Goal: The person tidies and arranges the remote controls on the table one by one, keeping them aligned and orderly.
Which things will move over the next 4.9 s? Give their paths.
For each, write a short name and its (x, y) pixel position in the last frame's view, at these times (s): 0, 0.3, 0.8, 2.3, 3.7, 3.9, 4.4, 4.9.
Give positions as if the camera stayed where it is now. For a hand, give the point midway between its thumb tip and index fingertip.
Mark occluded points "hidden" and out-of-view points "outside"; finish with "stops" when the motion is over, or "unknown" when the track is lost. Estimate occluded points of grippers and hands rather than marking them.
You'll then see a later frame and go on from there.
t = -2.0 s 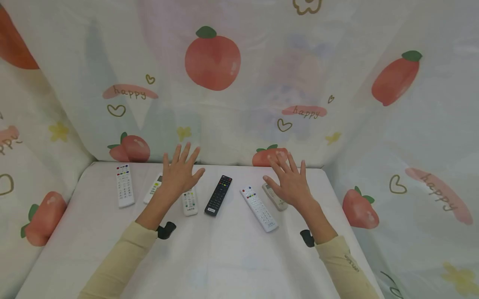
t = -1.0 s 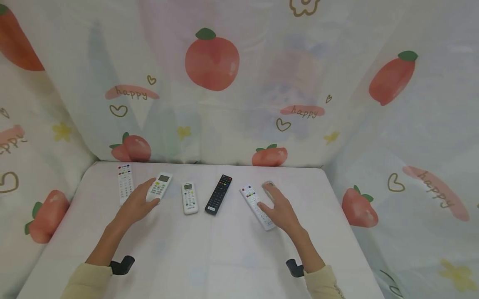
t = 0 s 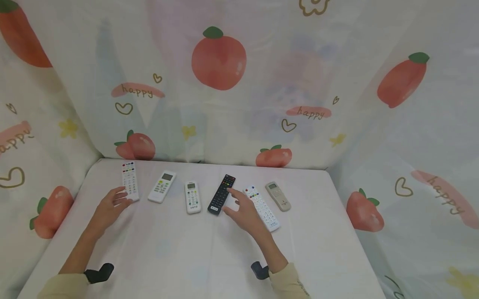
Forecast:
right hand: (233, 197) (221, 197) (200, 194) (157, 190) (142, 194) (142, 194) (145, 191) (145, 191)

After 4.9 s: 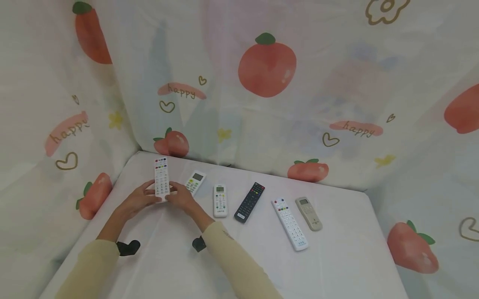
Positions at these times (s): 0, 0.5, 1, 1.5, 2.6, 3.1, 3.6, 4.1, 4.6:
long white TV remote with colored buttons: (162, 179) (166, 179) (169, 182) (173, 188) (177, 203) (176, 213) (172, 220) (167, 229) (166, 235)
left hand: (168, 189) (171, 190) (174, 192) (178, 199) (180, 214) (177, 224) (173, 230) (167, 238) (165, 245)
right hand: (177, 189) (180, 191) (183, 195) (186, 201) (188, 216) (187, 224) (182, 230) (176, 240) (175, 247)

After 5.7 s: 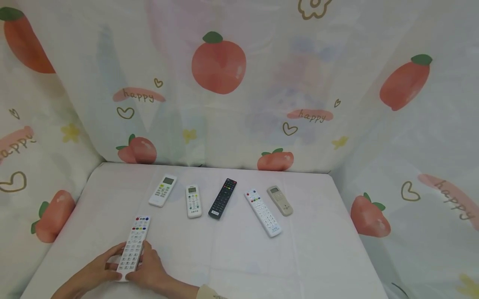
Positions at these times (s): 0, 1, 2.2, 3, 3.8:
left hand: (135, 259) (130, 261) (131, 255) (131, 238) (146, 213)
right hand: (145, 257) (141, 260) (145, 265) (169, 236) (189, 204)

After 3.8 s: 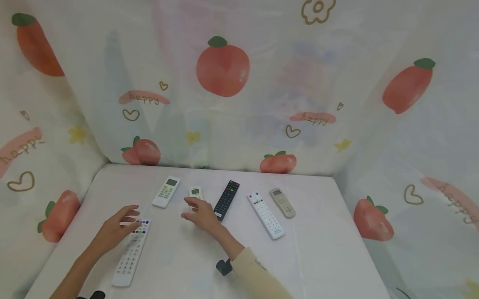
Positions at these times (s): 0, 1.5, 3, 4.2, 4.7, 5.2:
left hand: (150, 214) (164, 202) (168, 201) (170, 194) (172, 198) (172, 206)
right hand: (192, 205) (193, 186) (185, 187) (184, 181) (185, 184) (185, 191)

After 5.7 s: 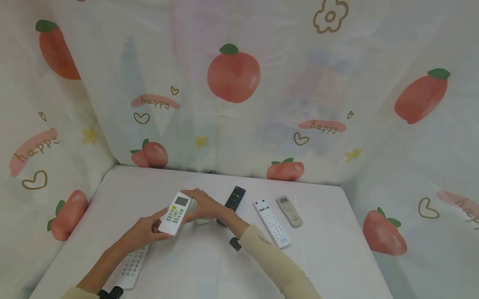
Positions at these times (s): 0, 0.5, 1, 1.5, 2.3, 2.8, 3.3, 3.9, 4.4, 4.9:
wide white AC remote with screen and yellow button: (175, 213) (173, 231) (171, 246) (167, 257) stops
left hand: (179, 222) (179, 239) (175, 256) (173, 268) (171, 271) (169, 272) (167, 271) (191, 259) (198, 236) (201, 212)
right hand: (191, 205) (190, 220) (187, 235) (183, 246) (181, 248) (179, 247) (180, 245) (193, 241) (208, 233) (216, 228)

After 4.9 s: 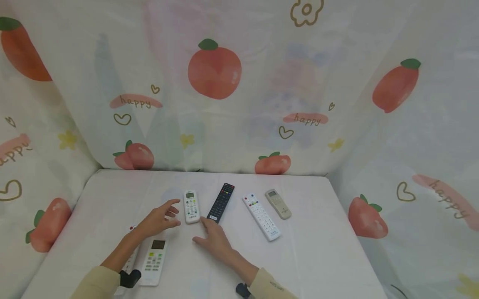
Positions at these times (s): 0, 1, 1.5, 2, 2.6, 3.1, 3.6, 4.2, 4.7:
small white AC remote with screen: (192, 206) (191, 206) (192, 209) (192, 213) (190, 220) (193, 227) (191, 236) (190, 245) (186, 253)
left hand: (190, 211) (193, 201) (196, 203) (196, 208) (197, 213) (200, 220) (199, 229) (199, 237) (200, 242)
right hand: (206, 226) (205, 219) (205, 218) (203, 222) (201, 228) (203, 235) (203, 246) (203, 257) (201, 263)

